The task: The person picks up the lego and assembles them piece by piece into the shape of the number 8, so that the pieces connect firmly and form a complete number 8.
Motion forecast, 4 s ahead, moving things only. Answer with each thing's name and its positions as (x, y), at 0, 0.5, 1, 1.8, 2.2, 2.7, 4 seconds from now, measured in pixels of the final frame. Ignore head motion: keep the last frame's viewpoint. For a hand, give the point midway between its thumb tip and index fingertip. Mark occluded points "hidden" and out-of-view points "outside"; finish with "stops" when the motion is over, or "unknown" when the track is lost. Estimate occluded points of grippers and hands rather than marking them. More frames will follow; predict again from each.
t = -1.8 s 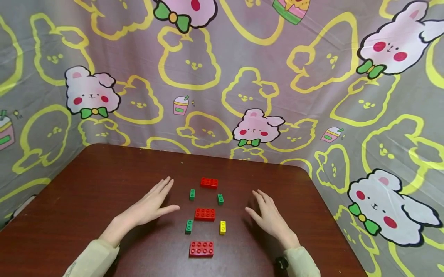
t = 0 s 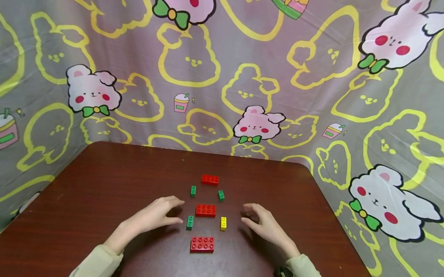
left hand: (183, 213) (184, 216) (186, 219) (189, 222) stops
right hand: (242, 213) (239, 219) (235, 224) (232, 230) (229, 232) (226, 235) (215, 240)

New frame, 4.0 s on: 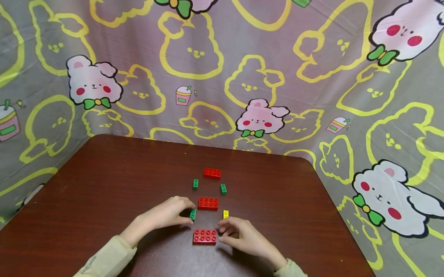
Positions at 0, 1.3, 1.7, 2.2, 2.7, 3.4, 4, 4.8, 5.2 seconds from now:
small green lego brick: (193, 215) (193, 215) (192, 216) (192, 217) (190, 219) (192, 223) (193, 227) (195, 231) (196, 233)
left hand: (194, 217) (193, 217) (193, 217) (192, 217) (191, 220) (193, 225) (193, 228) (195, 234) (196, 235)

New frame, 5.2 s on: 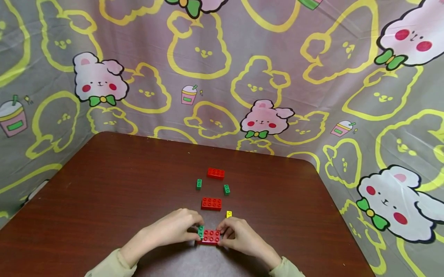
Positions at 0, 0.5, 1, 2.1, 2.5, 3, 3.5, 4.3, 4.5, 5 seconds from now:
right hand: (217, 240) (217, 239) (218, 239) (217, 239) (217, 240) (217, 238) (223, 229) (227, 218) stops

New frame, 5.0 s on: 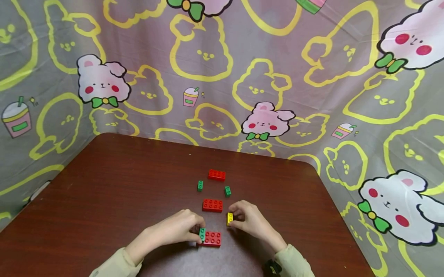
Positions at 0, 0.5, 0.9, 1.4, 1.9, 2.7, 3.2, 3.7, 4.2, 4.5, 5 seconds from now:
small yellow lego brick: (230, 219) (230, 219) (230, 218) (230, 219) (230, 221) (227, 225) (226, 228) (226, 230) (224, 231) stops
right hand: (228, 219) (228, 220) (228, 221) (228, 221) (228, 223) (226, 228) (224, 231) (223, 232) (222, 233) stops

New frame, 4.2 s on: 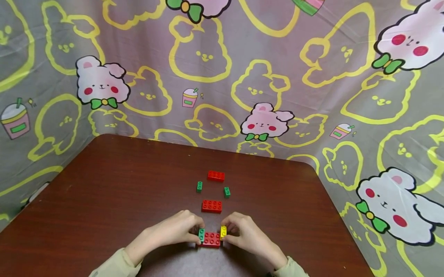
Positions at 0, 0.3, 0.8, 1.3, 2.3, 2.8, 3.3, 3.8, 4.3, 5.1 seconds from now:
left hand: (201, 240) (201, 240) (201, 240) (201, 240) (201, 240) (201, 240) (201, 240) (202, 239) (202, 237) (201, 208)

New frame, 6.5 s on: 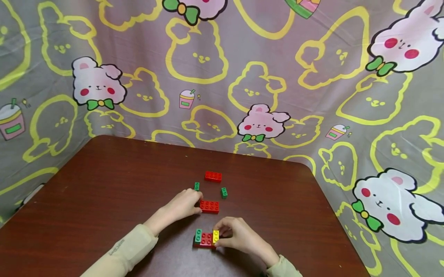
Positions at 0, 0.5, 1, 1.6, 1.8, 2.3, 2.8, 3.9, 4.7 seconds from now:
red 2x4 lego brick: (209, 206) (209, 206) (209, 207) (210, 208) (210, 207) (209, 207) (207, 208) (205, 216) (208, 225)
left hand: (201, 208) (201, 208) (201, 207) (202, 207) (202, 206) (201, 207) (198, 208) (196, 217) (198, 225)
right hand: (214, 240) (214, 240) (214, 240) (214, 240) (214, 239) (214, 240) (214, 240) (214, 239) (219, 230)

